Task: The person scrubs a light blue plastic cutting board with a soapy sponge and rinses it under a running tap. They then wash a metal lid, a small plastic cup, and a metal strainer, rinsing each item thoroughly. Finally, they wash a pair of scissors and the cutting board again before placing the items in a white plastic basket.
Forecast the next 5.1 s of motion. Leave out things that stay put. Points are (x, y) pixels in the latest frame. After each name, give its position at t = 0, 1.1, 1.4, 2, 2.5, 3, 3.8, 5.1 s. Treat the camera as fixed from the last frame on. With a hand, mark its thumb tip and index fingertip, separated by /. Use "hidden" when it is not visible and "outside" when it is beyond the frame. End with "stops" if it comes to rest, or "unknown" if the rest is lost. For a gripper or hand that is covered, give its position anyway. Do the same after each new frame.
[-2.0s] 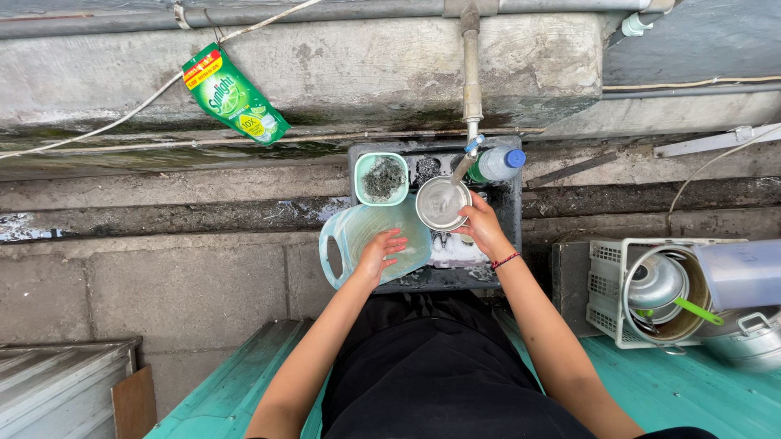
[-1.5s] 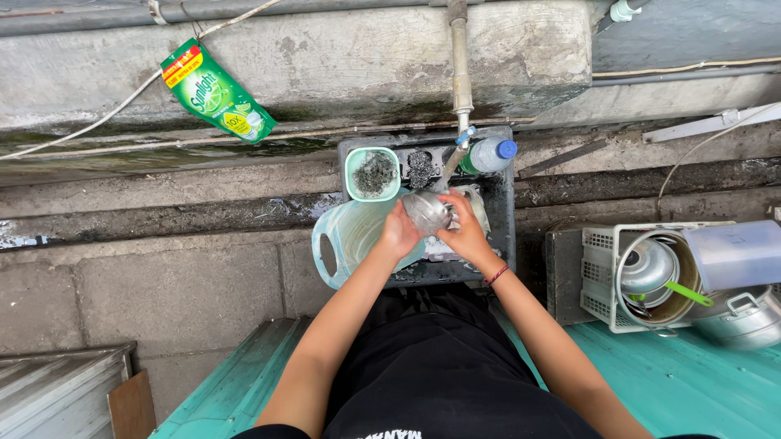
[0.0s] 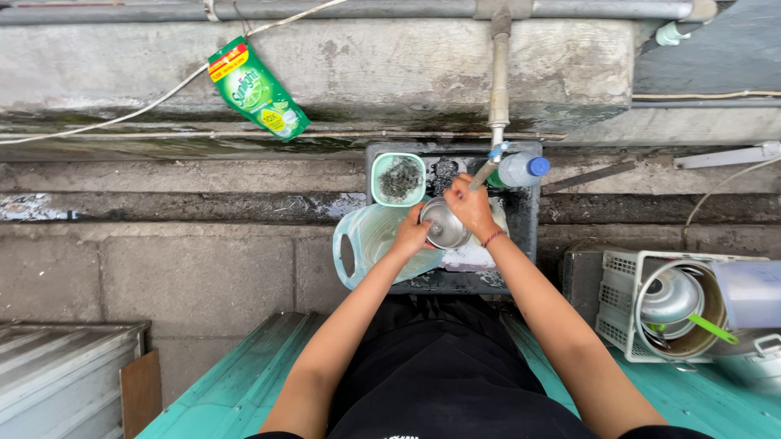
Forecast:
small stainless steel bowl-shaped strainer: (444, 223) (473, 209) (466, 207) (452, 213) (485, 217) (475, 214) (467, 215) (465, 204)
left hand: (429, 220)/(428, 203) (439, 210)/(446, 201) (437, 198)/(444, 199) (431, 196)/(445, 206) (485, 189)/(493, 196) (453, 199)/(462, 204) (429, 217)/(431, 217) (413, 213)/(425, 218)
right hand: (446, 190)/(455, 196) (490, 208)/(481, 203) (488, 201)/(472, 196) (469, 191)/(468, 201) (481, 235)/(485, 228) (479, 247)/(475, 235) (478, 245)/(465, 234) (482, 214)/(476, 205)

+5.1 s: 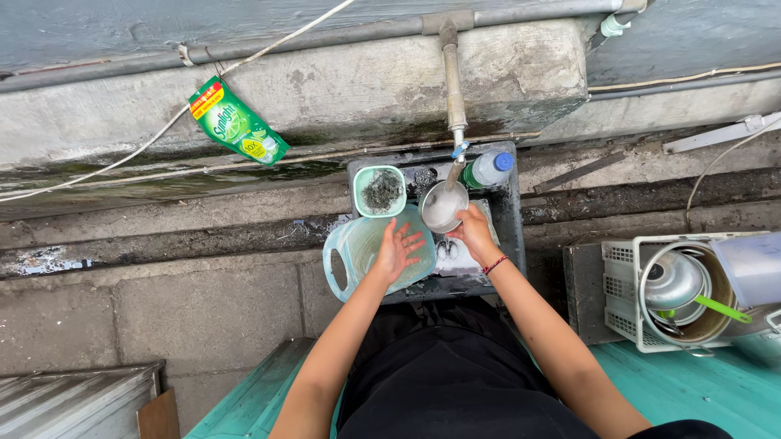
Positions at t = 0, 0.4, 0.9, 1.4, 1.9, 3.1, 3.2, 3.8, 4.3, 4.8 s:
small stainless steel bowl-shaped strainer: (444, 206) (436, 217) (426, 225) (415, 255) (337, 231) (363, 225) (357, 224) (347, 225) (339, 226) (340, 224)
clear plastic cup with handle: (483, 217) (483, 217) (483, 217) (483, 217) (483, 217) (444, 214) (448, 211) (439, 210) (435, 213) (437, 235)
left hand: (392, 219)/(408, 224) (398, 226)/(413, 229) (422, 229)/(409, 214) (423, 280)/(407, 237) (335, 243)/(313, 222) (331, 238)/(352, 219) (325, 236)/(347, 219) (316, 237)/(336, 221) (309, 239)/(327, 225) (311, 236)/(328, 222)
right hand: (461, 214)/(455, 206) (456, 218)/(448, 214) (437, 238)/(433, 238) (431, 208)/(422, 208) (436, 237)/(431, 236) (444, 235)/(440, 232) (449, 233)/(444, 229) (449, 235)/(443, 230) (446, 237)/(438, 232) (450, 216)/(444, 213)

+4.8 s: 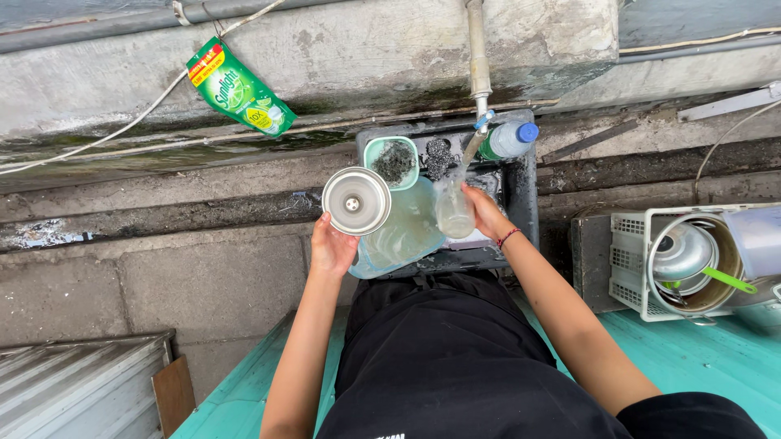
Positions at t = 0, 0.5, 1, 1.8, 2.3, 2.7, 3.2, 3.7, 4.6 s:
clear plastic cup with handle: (454, 210) (457, 214) (472, 200) (446, 192) (468, 180) (448, 175) (445, 195) (461, 193) (460, 176)
right hand: (465, 189)/(458, 187) (460, 188)/(454, 189) (483, 192)/(474, 181) (457, 170)/(454, 166) (480, 171)/(472, 167) (462, 162)/(450, 161) (455, 191)/(451, 187) (475, 217)/(456, 207) (471, 203)/(459, 193)

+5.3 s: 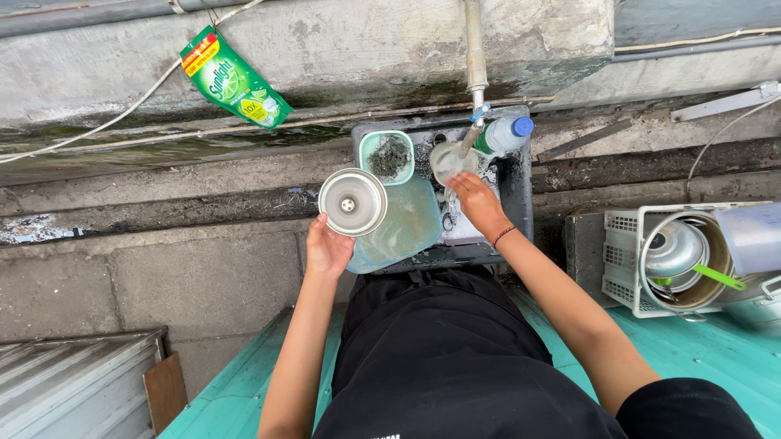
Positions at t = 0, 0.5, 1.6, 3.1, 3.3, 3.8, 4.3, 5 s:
clear plastic cup with handle: (453, 163) (454, 178) (442, 171) (448, 154) (447, 160) (459, 192) (450, 192) (450, 163)
right hand: (468, 195)/(452, 180) (463, 202)/(452, 193) (463, 166)/(444, 160) (439, 149)/(459, 152) (436, 162)/(455, 164) (445, 192)/(469, 193) (458, 201)/(454, 197) (462, 187)/(446, 179)

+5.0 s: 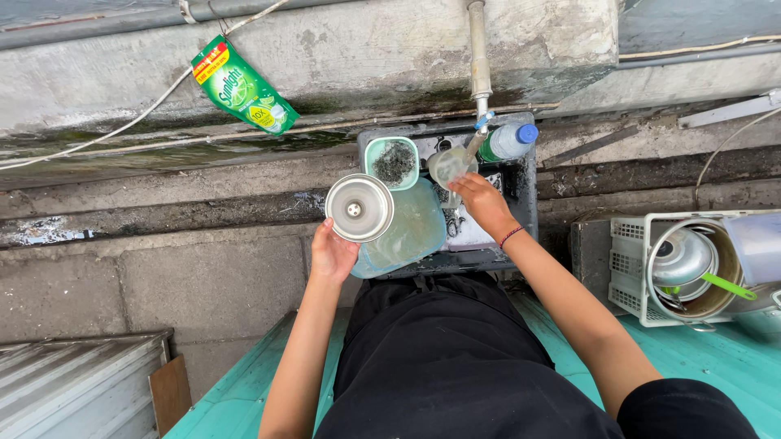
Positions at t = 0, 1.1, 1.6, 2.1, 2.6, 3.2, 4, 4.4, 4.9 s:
small stainless steel bowl-shaped strainer: (359, 207) (366, 215) (361, 211) (365, 213) (406, 214) (457, 209) (426, 215) (434, 209) (412, 216)
clear plastic cup with handle: (454, 169) (454, 179) (452, 183) (459, 185) (472, 219) (482, 250) (472, 217) (440, 210) (412, 219)
left hand: (329, 218)/(346, 202) (336, 226)/(352, 210) (335, 225)/(352, 208) (338, 223)/(355, 206) (417, 231)/(400, 192) (478, 230)/(465, 196) (427, 200)/(417, 190) (416, 191)/(439, 195) (385, 206)/(411, 202)
right hand: (466, 193)/(450, 185) (467, 204)/(459, 198) (463, 206)/(457, 204) (467, 207)/(464, 205) (492, 232)/(486, 230) (493, 231)/(485, 232) (494, 213)/(494, 212) (466, 241)/(454, 232) (473, 172)/(467, 163)

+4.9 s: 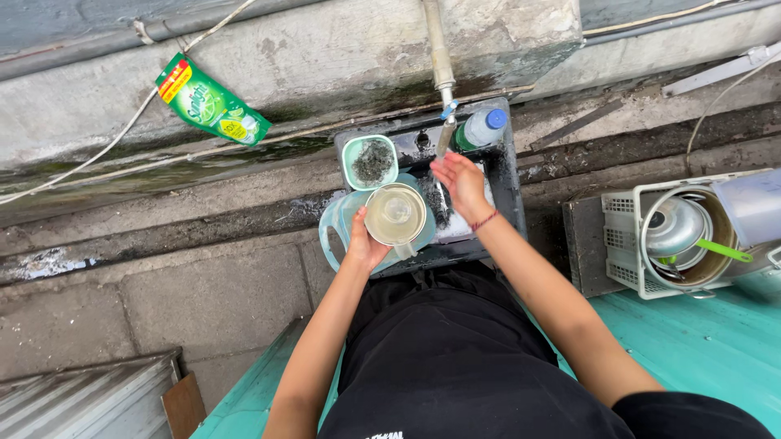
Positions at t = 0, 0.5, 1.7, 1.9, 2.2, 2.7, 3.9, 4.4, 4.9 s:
small stainless steel bowl-shaped strainer: (395, 213) (385, 221) (704, 261) (693, 257) stops
clear plastic cup with handle: (395, 216) (386, 222) (707, 263) (694, 258) stops
light blue plastic cutting board: (376, 228) (376, 228) (376, 228) (380, 209) (383, 209) (372, 226) (415, 208) (382, 222) (375, 224)
round white-rimmed lid: hidden hidden hidden hidden hidden hidden (390, 226) (310, 232) (438, 177)
left hand: (361, 206)/(389, 199) (367, 211)/(381, 205) (467, 214)/(456, 208) (463, 224)/(455, 220) (468, 222)/(465, 220) (358, 224)/(348, 217) (380, 227)/(378, 213) (301, 249)/(294, 230) (424, 178)/(426, 168)
right hand: (449, 163)/(442, 155) (411, 172)/(417, 189) (756, 258)/(775, 252) (731, 257)/(756, 258) (726, 260)/(774, 271) (514, 213)/(509, 204) (421, 235)/(407, 198) (344, 247)/(350, 212) (463, 164)/(460, 150)

